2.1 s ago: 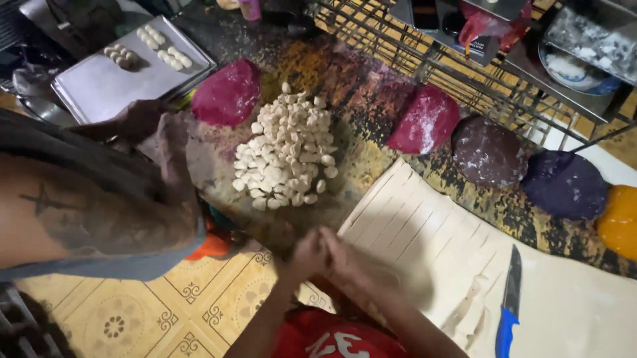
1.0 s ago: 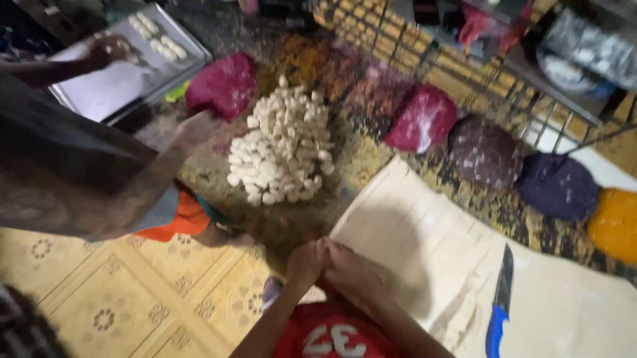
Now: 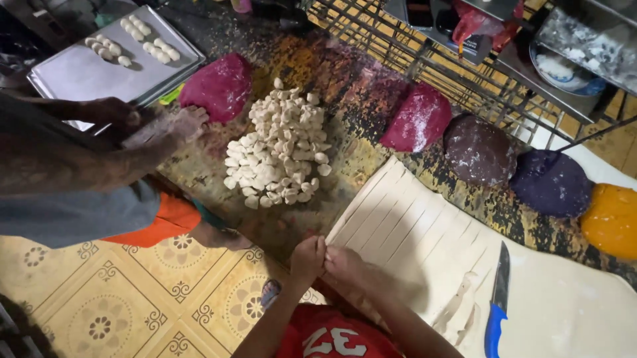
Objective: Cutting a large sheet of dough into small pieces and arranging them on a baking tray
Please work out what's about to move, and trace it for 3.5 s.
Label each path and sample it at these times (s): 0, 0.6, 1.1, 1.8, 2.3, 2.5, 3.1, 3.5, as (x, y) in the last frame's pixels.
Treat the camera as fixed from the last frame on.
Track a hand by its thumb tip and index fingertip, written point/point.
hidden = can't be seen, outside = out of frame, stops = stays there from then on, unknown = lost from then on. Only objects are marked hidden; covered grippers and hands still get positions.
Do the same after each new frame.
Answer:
left hand: (322, 238)/(317, 252) (320, 256)/(311, 257) (319, 244)/(312, 259) (320, 257)/(316, 253) (318, 242)/(310, 247) (305, 218)/(292, 201) (319, 242)/(313, 263) (314, 214)/(312, 228)
right hand: (318, 261)/(326, 262) (317, 270)/(314, 245) (314, 272)/(316, 265) (316, 267)/(311, 243) (313, 264)/(309, 262) (312, 262)/(319, 251) (316, 272)/(319, 270) (331, 248)/(328, 246)

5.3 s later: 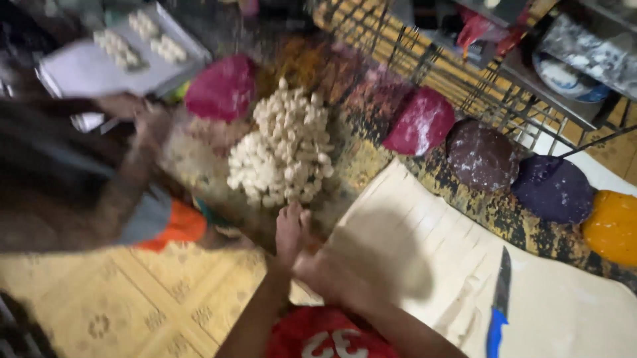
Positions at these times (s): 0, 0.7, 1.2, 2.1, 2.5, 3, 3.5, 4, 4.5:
short dough strip: hidden hidden hidden (326, 231) (323, 232) (319, 233) (319, 239) (319, 245) hidden
left hand: (305, 210)/(300, 212) (321, 233)/(314, 250) (329, 245)/(325, 242) (307, 222)/(298, 195) (320, 237)/(315, 254) (305, 216)/(286, 198) (316, 240)/(314, 250) (305, 214)/(290, 197) (314, 255)/(312, 275)
right hand: (311, 264)/(310, 267) (315, 263)/(319, 261) (322, 261)/(319, 248) (309, 239)/(324, 216) (315, 261)/(315, 259) (312, 247)/(313, 244) (311, 263)/(315, 266) (307, 255)/(314, 253) (344, 275)/(345, 271)

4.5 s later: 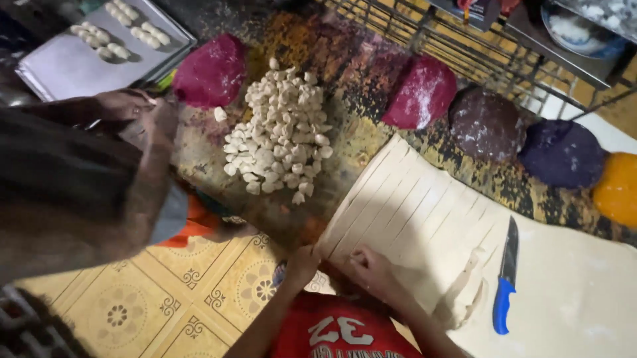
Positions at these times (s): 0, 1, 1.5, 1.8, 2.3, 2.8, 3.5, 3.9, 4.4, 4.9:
long dough strip: (461, 279) (500, 280) (482, 301) (415, 290) (333, 261) (356, 276) (343, 271) (310, 244) hidden hidden
left hand: (317, 246)/(317, 265) (457, 279)/(482, 268) (419, 305)/(420, 299) (375, 286)/(378, 274) (305, 241)/(307, 247) (312, 256)/(313, 250) (306, 230)/(303, 246) (289, 203)/(285, 207) (319, 245)/(313, 233) (312, 244)/(310, 249)
right hand: (349, 263)/(349, 259) (495, 306)/(502, 294) (492, 301)/(500, 287) (424, 319)/(434, 312) (363, 275)/(361, 261) (313, 277)/(312, 274) (297, 266)/(308, 277) (307, 243)/(312, 242) (303, 264)/(302, 229) (313, 269)/(319, 247)

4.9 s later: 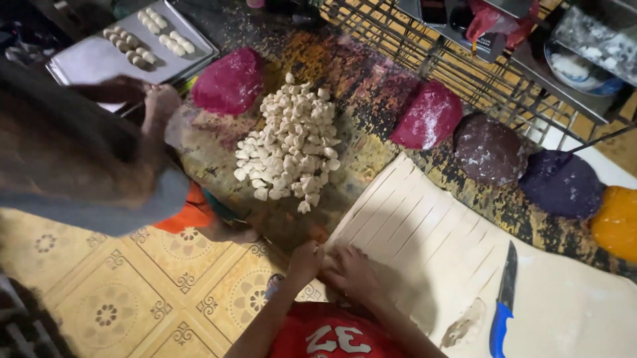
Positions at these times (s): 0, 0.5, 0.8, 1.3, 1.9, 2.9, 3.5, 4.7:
left hand: (326, 248)/(322, 253) (339, 239)/(331, 253) (339, 221)/(328, 196) (339, 232)/(331, 249) (337, 236)/(338, 230) (340, 236)/(336, 229) (337, 218)/(326, 220) (348, 254)/(351, 253)
right hand: (326, 271)/(332, 251) (340, 271)/(340, 278) (345, 243)/(348, 222) (329, 258)/(339, 255) (337, 247)/(339, 228) (343, 232)/(335, 240) (324, 256)/(327, 261) (350, 271)/(339, 252)

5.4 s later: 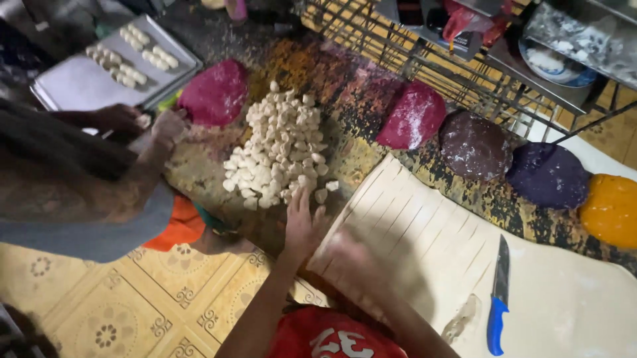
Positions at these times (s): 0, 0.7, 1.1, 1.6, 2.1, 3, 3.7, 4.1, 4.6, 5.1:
tapered dough strip: (463, 318) (463, 318) (463, 318) (463, 318) (463, 318) hidden (449, 316) (332, 263) (307, 272) (308, 260)
left hand: (322, 207)/(309, 188) (324, 238)/(321, 249) (336, 257)/(336, 257) (330, 237)/(325, 254) (340, 264)/(342, 259) (320, 224)/(317, 213) (362, 282)/(366, 276) (338, 247)/(338, 248) (285, 232)/(295, 238) (307, 255)/(312, 253)
right hand: (340, 238)/(331, 237) (319, 279)/(330, 286) (328, 269)/(325, 249) (327, 270)/(334, 280) (338, 280)/(334, 266) (369, 284)/(372, 286) (444, 325)/(462, 321) (348, 283)/(349, 265) (341, 291)/(338, 284) (320, 262)/(326, 250)

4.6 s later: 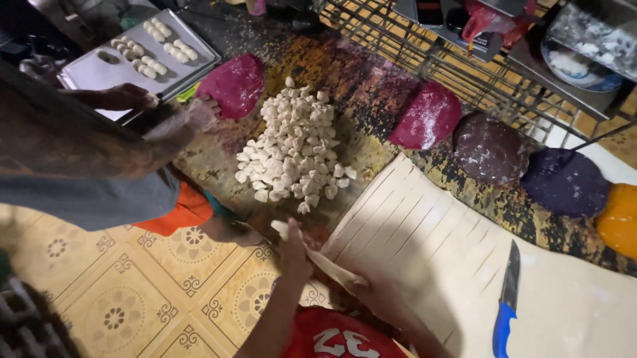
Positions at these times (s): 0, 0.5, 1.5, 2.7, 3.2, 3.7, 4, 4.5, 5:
tapered dough strip: (318, 259) (320, 248) (328, 229) hidden hidden (339, 224) hidden hidden hidden
left hand: (298, 221)/(307, 227) (318, 245)/(322, 243) (314, 216)/(298, 191) (314, 210)/(310, 194) (330, 232)/(326, 249) (326, 222)/(314, 203) (335, 234)/(332, 249) (320, 205)/(311, 199) (334, 237)/(332, 252)
right hand: (350, 281)/(347, 274) (330, 253)/(336, 242) (323, 229)/(333, 203) (332, 237)/(332, 213) (321, 255)/(326, 257) (344, 232)/(333, 230) (326, 265)/(331, 235) (308, 257)/(314, 259) (324, 268)/(330, 246)

